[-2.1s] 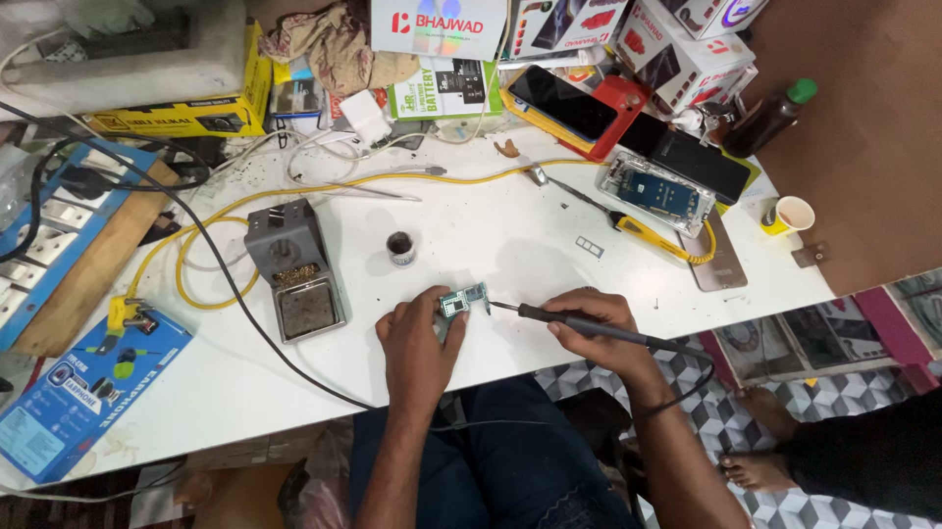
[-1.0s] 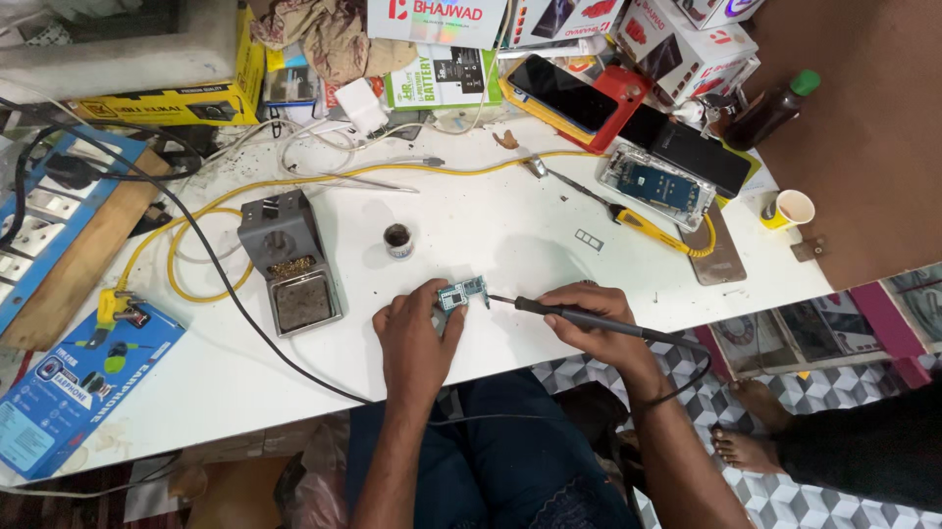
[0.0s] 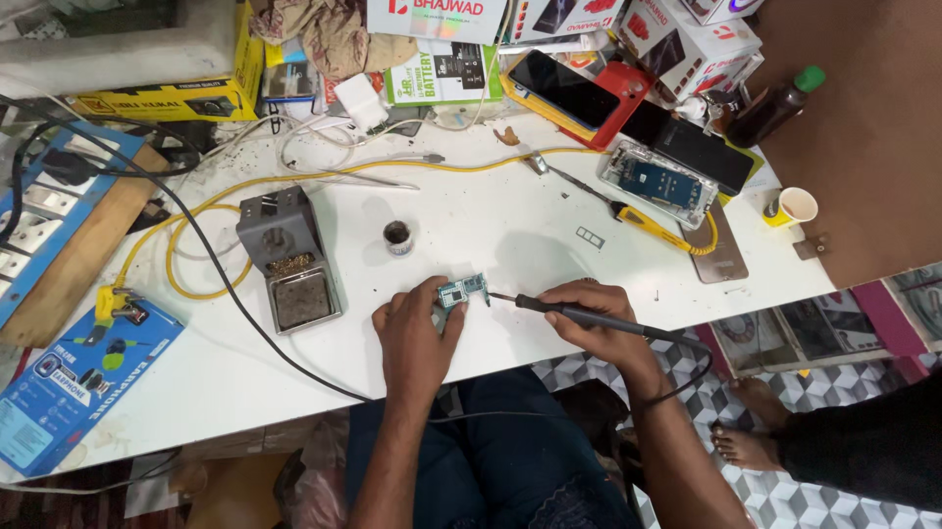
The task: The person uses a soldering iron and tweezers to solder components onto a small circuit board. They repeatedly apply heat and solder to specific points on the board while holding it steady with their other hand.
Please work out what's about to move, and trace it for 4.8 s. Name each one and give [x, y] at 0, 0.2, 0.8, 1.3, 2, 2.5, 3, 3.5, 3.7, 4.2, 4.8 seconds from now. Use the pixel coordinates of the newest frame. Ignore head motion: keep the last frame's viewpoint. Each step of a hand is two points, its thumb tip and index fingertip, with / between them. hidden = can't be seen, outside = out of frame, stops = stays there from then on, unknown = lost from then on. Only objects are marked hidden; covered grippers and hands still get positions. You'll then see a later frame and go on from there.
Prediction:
grey-handled soldering iron: [580, 313] [579, 313] [579, 314] [578, 314] [578, 311] [582, 308] [595, 307] [609, 295] [609, 296] [595, 308] [593, 309]
left hand: [463, 308]/[446, 283] [464, 308]/[445, 282] [464, 309]/[445, 281] [464, 309]/[445, 284] [464, 309]/[444, 281] [464, 310]/[444, 282] [461, 309]/[443, 284] [458, 308]/[442, 282] [453, 320]/[462, 309] [436, 321]/[457, 306] [430, 298]/[430, 275]
right hand: [548, 320]/[543, 302] [547, 319]/[543, 302] [547, 318]/[544, 301] [548, 320]/[543, 302] [546, 315]/[542, 299] [552, 313]/[548, 296] [565, 309]/[559, 295] [586, 290]/[577, 280] [585, 291]/[577, 281] [567, 309]/[561, 301] [566, 311]/[560, 301]

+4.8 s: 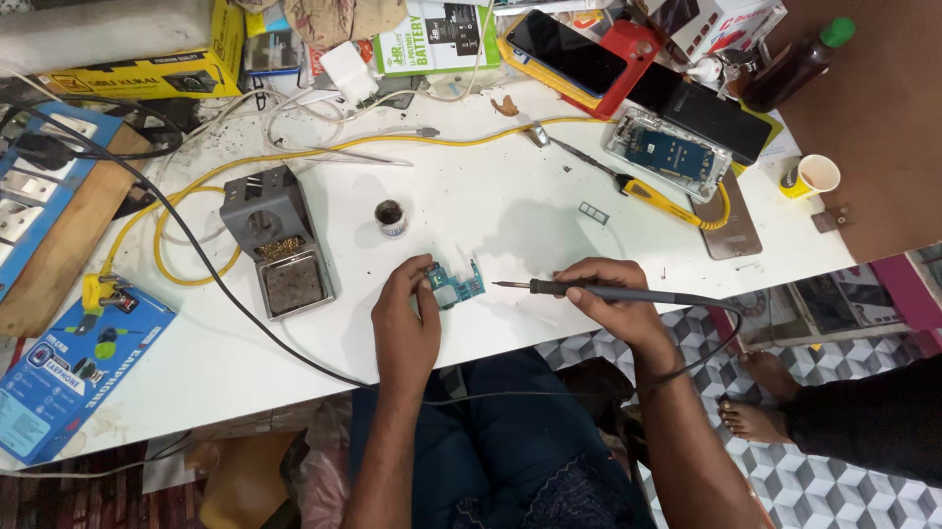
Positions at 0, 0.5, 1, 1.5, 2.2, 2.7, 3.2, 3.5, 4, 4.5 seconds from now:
grey-handled soldering iron: [596, 291] [597, 292] [582, 322] [571, 332] [570, 334] [569, 340] stops
left hand: [425, 281]/[425, 256] [444, 283]/[433, 251] [461, 286]/[448, 272] stops
right hand: [568, 292]/[561, 282] [568, 293]/[562, 284] [545, 322]/[540, 306] [534, 333]/[527, 311] [533, 335]/[526, 314] [534, 340]/[522, 322] [536, 341]/[522, 327] stops

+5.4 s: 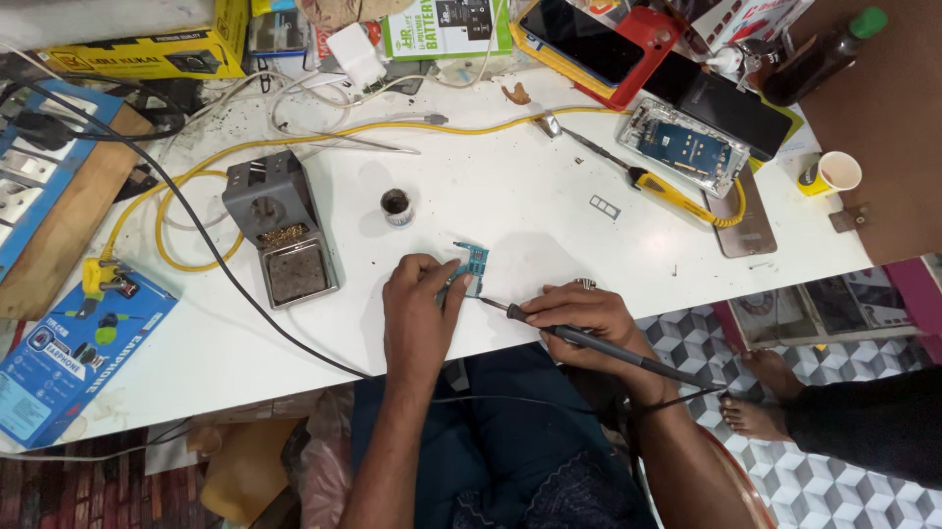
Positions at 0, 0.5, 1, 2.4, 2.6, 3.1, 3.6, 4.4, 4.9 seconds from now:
grey-handled soldering iron: [578, 336] [579, 336] [578, 336] [578, 338] [578, 337] [579, 337] [580, 337] [577, 337] [590, 322]
right hand: [543, 339]/[530, 323] [544, 337]/[531, 322] [540, 339]/[530, 324] [541, 338]/[530, 323] [542, 339]/[531, 324] [544, 339]/[531, 323] [545, 338]/[531, 322] [543, 340]/[530, 324] [551, 318]/[547, 308]

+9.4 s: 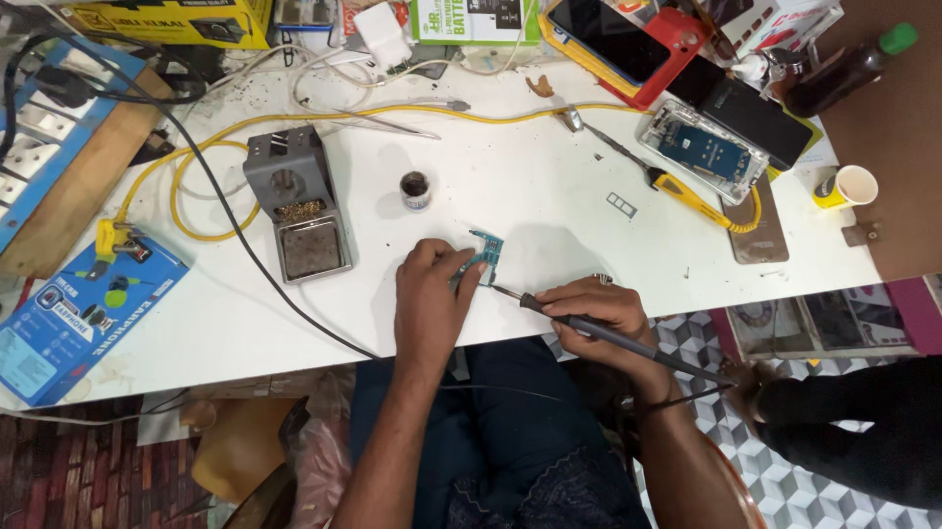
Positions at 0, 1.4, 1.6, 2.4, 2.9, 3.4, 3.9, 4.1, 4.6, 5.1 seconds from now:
grey-handled soldering iron: [592, 328] [592, 328] [591, 328] [591, 328] [591, 327] [590, 330] [623, 309] [645, 291] [636, 297] [623, 309]
left hand: [483, 267]/[472, 252] [482, 267]/[470, 254] [481, 265]/[471, 252] [481, 268]/[471, 255] [481, 268]/[469, 256] [482, 269]/[470, 256] [482, 269]/[469, 254] [479, 265]/[471, 253] [456, 256]/[452, 235] [494, 278]/[471, 225]
right hand: [555, 328]/[547, 312] [554, 328]/[546, 313] [554, 327]/[546, 312] [553, 328]/[546, 313] [556, 327]/[545, 313] [555, 327]/[546, 318] [589, 303]/[587, 291] [625, 278]/[609, 269] [585, 301]/[589, 288] [582, 309]/[582, 299]

